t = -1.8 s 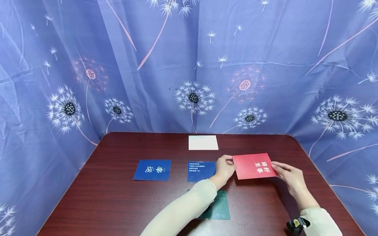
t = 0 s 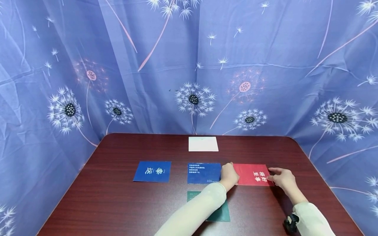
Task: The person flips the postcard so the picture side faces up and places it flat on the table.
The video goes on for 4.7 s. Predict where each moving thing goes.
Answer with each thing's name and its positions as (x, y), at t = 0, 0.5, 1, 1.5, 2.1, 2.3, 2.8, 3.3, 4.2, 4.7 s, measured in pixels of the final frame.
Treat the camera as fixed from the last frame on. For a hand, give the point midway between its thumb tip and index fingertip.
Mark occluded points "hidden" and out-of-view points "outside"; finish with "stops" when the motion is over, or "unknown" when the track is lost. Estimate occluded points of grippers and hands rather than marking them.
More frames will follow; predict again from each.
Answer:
left hand: (237, 171) (238, 167) (227, 152) (202, 137) (191, 134) (190, 135) (190, 137) (187, 137) (191, 137) (188, 135)
right hand: (272, 173) (265, 165) (245, 152) (231, 143) (223, 139) (221, 140) (218, 141) (218, 141) (221, 138) (223, 136)

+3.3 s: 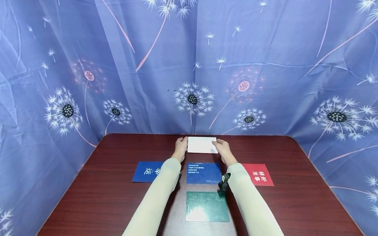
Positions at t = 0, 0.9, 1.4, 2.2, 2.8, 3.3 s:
left hand: (187, 137) (190, 137) (187, 135) (189, 138) (191, 142) (192, 146)

